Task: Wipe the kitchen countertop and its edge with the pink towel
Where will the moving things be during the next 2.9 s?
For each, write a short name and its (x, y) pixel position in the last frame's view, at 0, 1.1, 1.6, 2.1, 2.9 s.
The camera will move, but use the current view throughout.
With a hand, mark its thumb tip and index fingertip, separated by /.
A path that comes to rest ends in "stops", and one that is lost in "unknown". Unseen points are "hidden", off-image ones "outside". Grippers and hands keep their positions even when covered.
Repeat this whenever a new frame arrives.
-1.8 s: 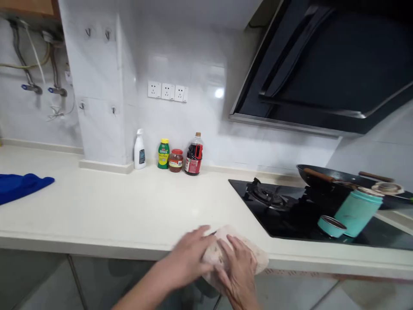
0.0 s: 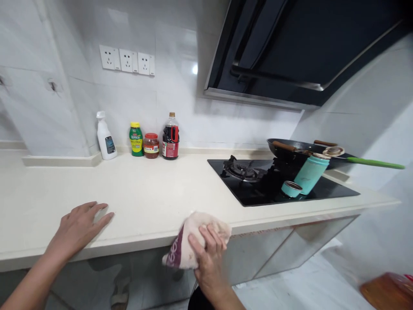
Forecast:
pink towel with purple stripe: (196, 239) hidden hidden hidden (116, 268)

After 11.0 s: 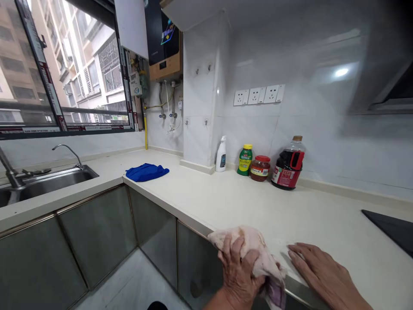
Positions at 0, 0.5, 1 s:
pink towel with purple stripe: (250, 257) (188, 215) (191, 195)
left hand: (263, 275)/(257, 254) (190, 208)/(192, 203) (204, 189)/(198, 185)
right hand: (296, 260)/(287, 252) (308, 275)/(297, 259) (346, 307)/(334, 274)

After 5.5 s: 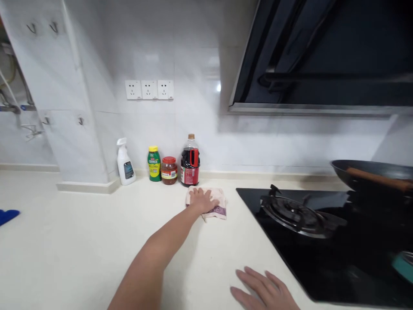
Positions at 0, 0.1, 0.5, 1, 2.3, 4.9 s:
pink towel with purple stripe: (208, 202) (216, 203) (250, 231) outside outside outside
left hand: (220, 202)/(210, 192) (229, 203)/(219, 193) (271, 242)/(255, 220) outside outside outside

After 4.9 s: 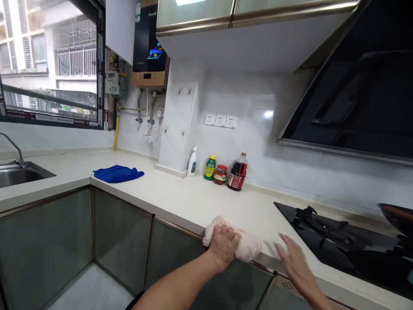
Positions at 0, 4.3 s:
pink towel with purple stripe: (232, 239) (323, 279)
left hand: (235, 247)/(237, 235) (171, 201)/(172, 201)
right hand: (268, 247)/(266, 226) (322, 292)/(305, 260)

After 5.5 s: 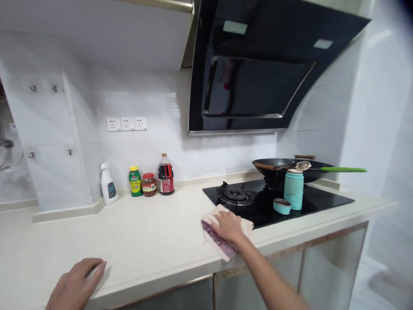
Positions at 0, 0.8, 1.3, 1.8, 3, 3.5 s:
pink towel with purple stripe: (226, 231) (275, 240) (168, 276) (233, 254) (207, 210) (184, 203)
right hand: (214, 221)/(214, 217) (267, 230)/(269, 231) (158, 288)/(163, 269) (229, 235)/(225, 226) (199, 207)/(200, 201) (175, 202)/(178, 197)

